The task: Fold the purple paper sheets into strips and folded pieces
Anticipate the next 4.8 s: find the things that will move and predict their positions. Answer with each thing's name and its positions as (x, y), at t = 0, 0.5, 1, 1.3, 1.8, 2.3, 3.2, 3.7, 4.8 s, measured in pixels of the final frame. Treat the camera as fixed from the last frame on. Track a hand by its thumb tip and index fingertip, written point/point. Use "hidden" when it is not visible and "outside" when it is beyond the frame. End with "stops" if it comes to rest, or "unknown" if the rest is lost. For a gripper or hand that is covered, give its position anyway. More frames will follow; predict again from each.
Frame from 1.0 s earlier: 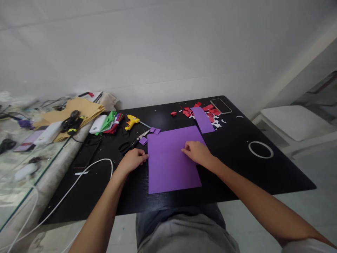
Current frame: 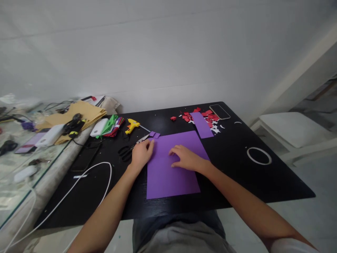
purple paper sheet: (172, 177) (169, 174) (167, 168) (168, 168) (171, 169) (172, 169) (167, 160) (163, 148) (167, 143)
left hand: (153, 141)/(151, 150) (147, 139)/(148, 146) (151, 145)/(155, 141) (150, 148)/(155, 143) (150, 152)/(155, 144) (151, 149)/(154, 144) (149, 140)/(149, 143) (145, 138)/(145, 139) (153, 143)/(153, 139)
right hand: (172, 166)/(170, 157) (173, 160)/(171, 155) (171, 155)/(171, 149) (173, 152)/(172, 149) (173, 152)/(173, 150) (173, 152)/(172, 150) (179, 134)/(174, 146) (186, 140)/(174, 138) (180, 137)/(181, 141)

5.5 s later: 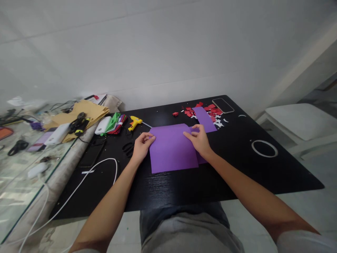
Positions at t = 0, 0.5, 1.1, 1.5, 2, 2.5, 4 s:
purple paper sheet: (172, 148) (172, 148) (173, 148) (173, 148) (173, 148) (179, 153) (168, 150)
left hand: (157, 138)/(152, 138) (159, 142)/(156, 135) (158, 139)/(156, 138) (157, 139)/(155, 138) (158, 139)/(157, 139) (166, 144)/(165, 143) (154, 135)/(153, 136)
right hand: (183, 132)/(191, 128) (180, 138)/(181, 131) (181, 137)/(182, 130) (181, 137)/(182, 131) (181, 136)/(181, 132) (172, 147)/(170, 141) (181, 135)/(181, 137)

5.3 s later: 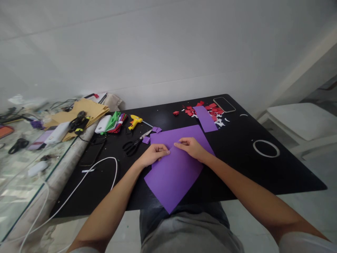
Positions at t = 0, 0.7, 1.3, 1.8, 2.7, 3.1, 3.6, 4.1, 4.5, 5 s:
purple paper sheet: (173, 175) (175, 151) (173, 183) (177, 173) (168, 174) (182, 185) (186, 183) (187, 172) (187, 168) (181, 173)
left hand: (172, 153)/(167, 156) (159, 140)/(155, 144) (173, 153)/(169, 154) (174, 153)/(169, 156) (171, 148)/(175, 152) (173, 160)/(182, 149) (176, 162)/(179, 146) (173, 156)/(171, 143) (171, 150)/(169, 141) (163, 144)/(163, 145)
right hand: (173, 144)/(178, 148) (185, 131)/(188, 136) (172, 154)/(175, 151) (177, 142)/(178, 144) (176, 141)/(176, 143) (174, 147)/(172, 148) (172, 150)/(170, 146) (176, 144)/(175, 142) (179, 141)/(177, 139) (180, 142)/(180, 137)

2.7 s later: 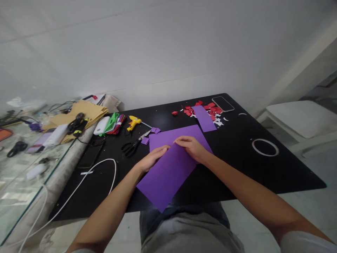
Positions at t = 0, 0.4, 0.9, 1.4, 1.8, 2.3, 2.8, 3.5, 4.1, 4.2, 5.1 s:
purple paper sheet: (167, 175) (181, 185) (185, 183) (186, 173) (186, 168) (180, 173) (178, 177) (176, 185) (176, 187) (176, 187) (176, 184)
left hand: (169, 148)/(174, 152) (172, 161)/(181, 149) (175, 163)/(178, 146) (172, 156)/(170, 143) (169, 150)/(167, 141) (162, 144)/(162, 145) (167, 155)/(166, 150) (171, 155)/(169, 157) (170, 155)/(169, 157) (170, 154)/(169, 157) (168, 152)/(168, 154)
right hand: (175, 141)/(175, 143) (172, 148)/(171, 148) (171, 151)/(169, 147) (175, 144)/(173, 142) (178, 141)/(176, 139) (179, 142)/(179, 137) (177, 145)/(175, 143) (172, 154)/(172, 156) (172, 154)/(172, 157) (172, 154)/(172, 156) (173, 151)/(172, 153)

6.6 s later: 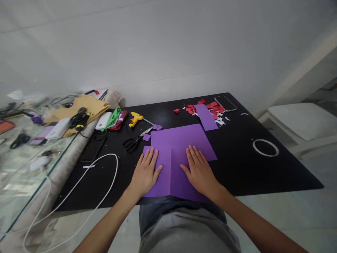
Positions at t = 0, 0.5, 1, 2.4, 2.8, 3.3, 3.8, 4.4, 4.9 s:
purple paper sheet: (172, 171) (172, 171) (172, 170) (158, 168) (158, 169) (155, 171) (155, 176) (183, 140) (182, 148)
purple paper half sheet: hidden hidden hidden (191, 169) (195, 169) (201, 165) (198, 146) (206, 143) (206, 143)
left hand: (161, 165)/(158, 151) (160, 165)/(158, 151) (159, 165)/(157, 151) (160, 170)/(155, 155) (160, 171)/(155, 155) (156, 179)/(158, 165) (159, 201)/(165, 179) (192, 162)/(197, 144) (162, 132)/(160, 135)
right hand: (181, 164)/(186, 149) (181, 164)/(185, 148) (183, 164)/(188, 148) (183, 173)/(190, 153) (187, 173)/(193, 152) (194, 161)/(188, 156) (182, 143)/(182, 133) (191, 125)/(176, 143) (189, 125)/(182, 138)

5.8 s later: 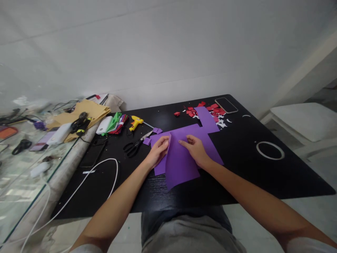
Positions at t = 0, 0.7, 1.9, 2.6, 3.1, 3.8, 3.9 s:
purple paper sheet: (181, 158) (166, 164) (161, 172) (160, 173) stops
left hand: (169, 142)/(172, 140) (173, 144)/(174, 142) (173, 148)/(174, 148) (173, 150)/(173, 151) stops
right hand: (178, 140)/(181, 141) (177, 144)/(175, 135) (174, 149)/(173, 145) (173, 153)/(173, 147) stops

